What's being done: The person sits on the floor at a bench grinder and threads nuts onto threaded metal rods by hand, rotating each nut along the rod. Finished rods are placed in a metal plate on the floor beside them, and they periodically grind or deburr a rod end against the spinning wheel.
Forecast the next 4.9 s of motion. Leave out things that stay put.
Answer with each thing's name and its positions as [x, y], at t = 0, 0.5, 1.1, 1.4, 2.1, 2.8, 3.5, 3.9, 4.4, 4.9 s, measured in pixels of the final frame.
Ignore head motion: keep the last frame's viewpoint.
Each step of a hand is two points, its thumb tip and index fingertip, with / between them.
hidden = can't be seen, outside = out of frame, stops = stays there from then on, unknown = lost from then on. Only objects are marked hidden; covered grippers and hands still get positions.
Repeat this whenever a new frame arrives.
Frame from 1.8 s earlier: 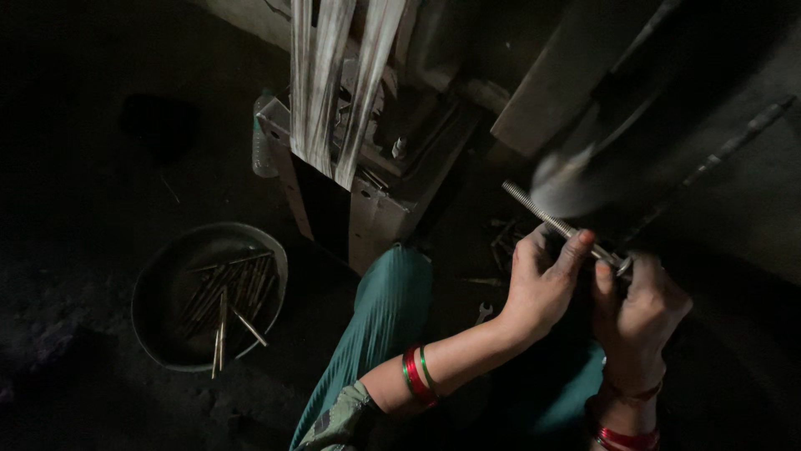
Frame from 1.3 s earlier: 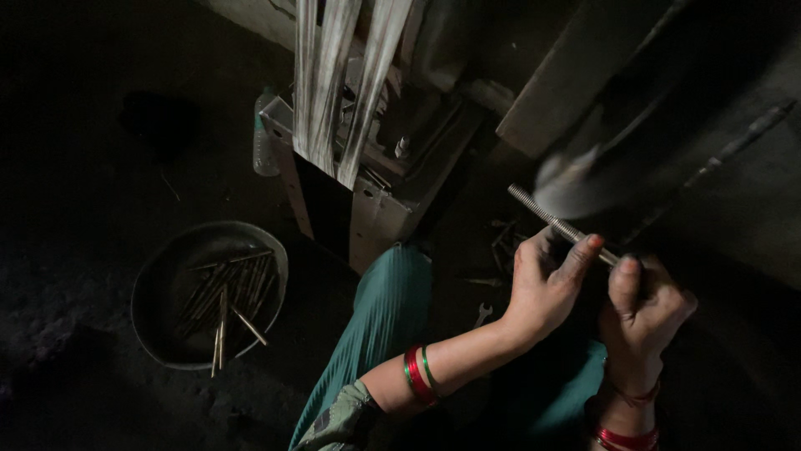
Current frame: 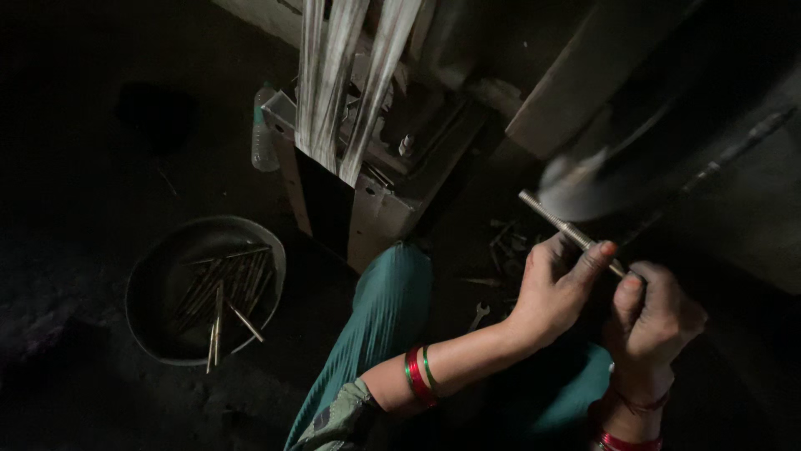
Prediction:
threaded metal rod with collar and nut: [582, 241] [584, 243] [592, 254] [595, 258] [563, 235] [490, 267] [442, 234] [438, 233] [435, 232] [433, 239]
left hand: [610, 244]/[604, 261] [607, 248]/[609, 259] [613, 266]/[622, 268] [615, 267]/[614, 269] [584, 234]/[582, 245] [510, 270]/[507, 264] [449, 231]/[443, 229] [445, 232]/[442, 233] [441, 230]/[438, 239] [442, 223]/[446, 233]
right hand: [636, 270]/[626, 275] [623, 275]/[633, 270] [626, 288]/[639, 283] [633, 290]/[641, 285] [591, 271]/[603, 271] [487, 304]/[489, 275] [423, 265]/[411, 249] [413, 267]/[403, 243] [413, 269]/[403, 255] [419, 276]/[419, 251]

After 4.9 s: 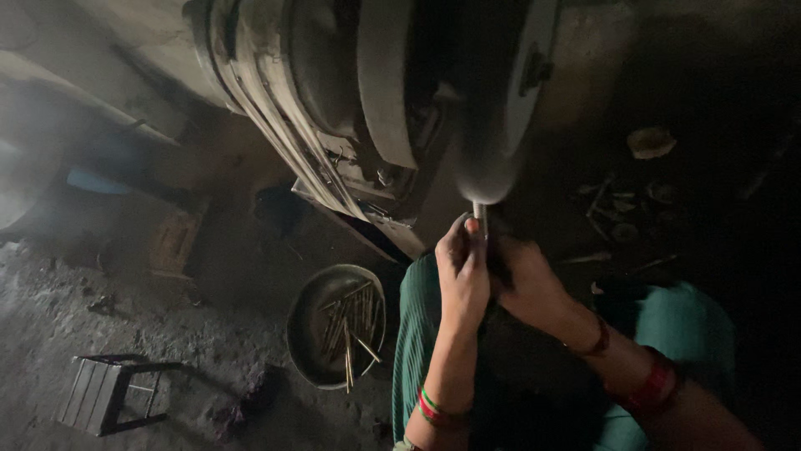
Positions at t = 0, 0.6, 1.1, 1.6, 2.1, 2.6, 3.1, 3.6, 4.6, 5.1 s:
threaded metal rod with collar and nut: [482, 236] [486, 230] [494, 236] [495, 235] [493, 238] [496, 234] [510, 243] [507, 242] [637, 205] [648, 202]
left hand: [477, 220]/[488, 227] [480, 217]/[488, 232] [489, 226]/[494, 229] [489, 222]/[497, 232] [480, 220]/[497, 234] [482, 211]/[502, 228] [493, 221]/[517, 224] [493, 217]/[513, 233] [581, 204]/[613, 207] [586, 197]/[615, 204]
right hand: [485, 274]/[476, 250] [493, 270]/[482, 255] [493, 273]/[490, 270] [493, 273]/[489, 260] [498, 251]/[485, 240] [500, 244]/[488, 242] [513, 259]/[508, 254] [513, 253]/[505, 243] [643, 210]/[654, 197] [649, 208]/[670, 189]

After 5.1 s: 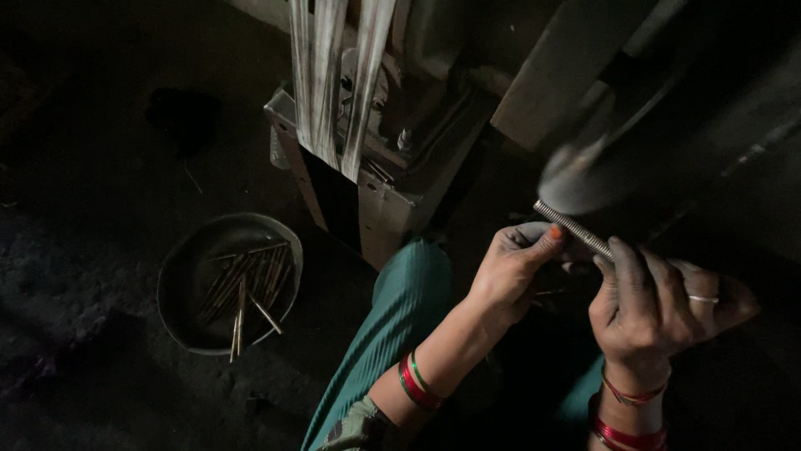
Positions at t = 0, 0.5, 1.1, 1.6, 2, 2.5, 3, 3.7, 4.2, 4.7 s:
threaded metal rod with collar and nut: [601, 248] [597, 248] [596, 252] [595, 254] [590, 253] [587, 252] [588, 256] [586, 252] [586, 254] [565, 267]
left hand: [556, 228]/[573, 242] [556, 224]/[568, 239] [557, 227]/[572, 238] [556, 225]/[573, 237] [556, 223]/[571, 230] [557, 228]/[572, 229] [561, 232]/[575, 233] [562, 227]/[575, 228] [567, 230]/[579, 231] [547, 242]/[561, 245]
right hand: [600, 253]/[618, 242] [604, 258]/[614, 247] [595, 254]/[604, 251] [593, 255]/[610, 246] [588, 261]/[607, 256] [588, 259]/[608, 265] [591, 262]/[601, 264] [588, 260]/[602, 265] [608, 259]/[593, 276] [583, 277]/[555, 287]

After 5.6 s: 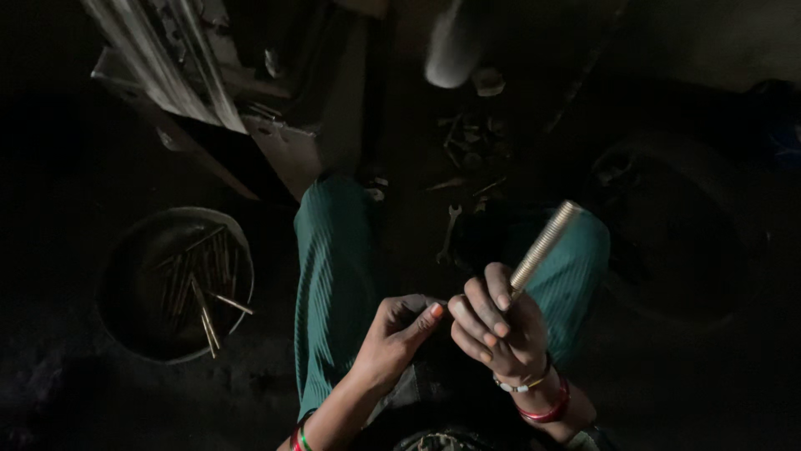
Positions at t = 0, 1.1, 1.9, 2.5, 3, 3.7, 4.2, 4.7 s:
threaded metal rod with collar and nut: [522, 274] [531, 248] [499, 252] [469, 150] [449, 160] [489, 146] [494, 149] [503, 147]
left hand: [439, 305]/[451, 318] [465, 295]/[463, 269] [442, 251]/[434, 215] [451, 147]/[469, 149] [433, 146]/[456, 153] [467, 136]/[488, 149] [471, 139]/[496, 151] [482, 137]/[502, 149]
right hand: [511, 285]/[508, 306] [523, 255]/[513, 237] [517, 255]/[516, 241] [474, 163]/[477, 148] [449, 175]/[450, 152] [492, 145]/[500, 138] [500, 154]/[510, 141] [507, 152]/[510, 144]

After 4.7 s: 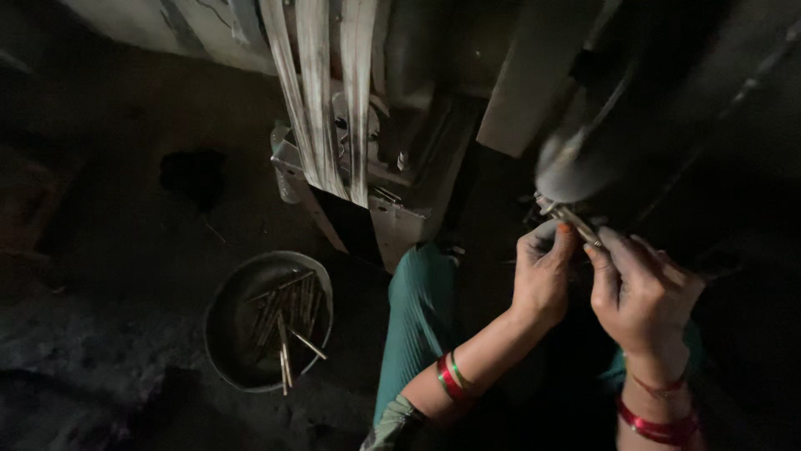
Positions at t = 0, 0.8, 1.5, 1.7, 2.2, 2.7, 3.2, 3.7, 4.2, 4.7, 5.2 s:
threaded metal rod with collar and nut: [592, 238] [514, 234] [512, 243] [509, 239] [505, 234] [504, 233] [506, 233] [508, 232] stops
left hand: [569, 225]/[590, 239] [504, 250]/[511, 216] [509, 253]/[508, 215] [506, 246]/[513, 218] [506, 236]/[510, 218] [506, 231]/[511, 220] [506, 227]/[511, 223] [511, 224]/[517, 222] [507, 229]/[512, 227] [512, 225]/[510, 232] [514, 215]/[514, 224]
right hand: [596, 244]/[600, 236] [485, 263]/[499, 231] [485, 258]/[494, 250] [487, 258]/[492, 252] [493, 254]/[492, 251] [496, 243]/[492, 245] [496, 244]/[494, 243] [499, 245]/[498, 241] [493, 255]/[501, 247] [497, 247]/[503, 241] [505, 256]/[502, 233]

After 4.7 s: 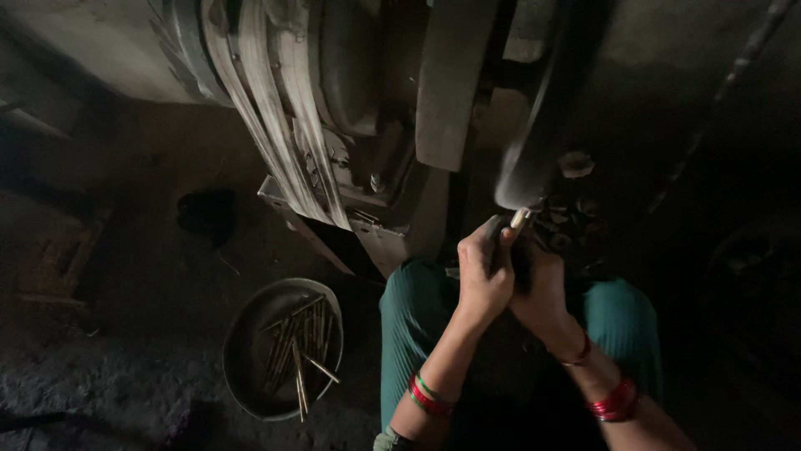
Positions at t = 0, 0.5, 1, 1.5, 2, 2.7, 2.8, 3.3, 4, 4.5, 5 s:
threaded metal rod with collar and nut: [507, 238] [509, 237] [511, 235] [510, 234] [509, 234] [511, 232] [512, 232] [509, 231] [509, 234] [501, 235] [520, 295]
left hand: [506, 232]/[505, 239] [508, 222]/[511, 231] [510, 218]/[513, 232] [508, 217]/[502, 237] [506, 219]/[505, 240] [508, 217]/[506, 240] [508, 218]/[508, 240] [527, 224]/[521, 227] [520, 224]/[525, 229] [508, 226]/[510, 239] [528, 302]/[546, 277]
right hand: [495, 255]/[501, 249] [504, 264]/[498, 241] [500, 258]/[501, 242] [499, 259]/[501, 246] [498, 262]/[500, 252] [500, 261]/[504, 248] [499, 262]/[506, 249] [499, 254]/[503, 242] [496, 255]/[505, 233] [503, 268]/[511, 257] [586, 302]/[578, 281]

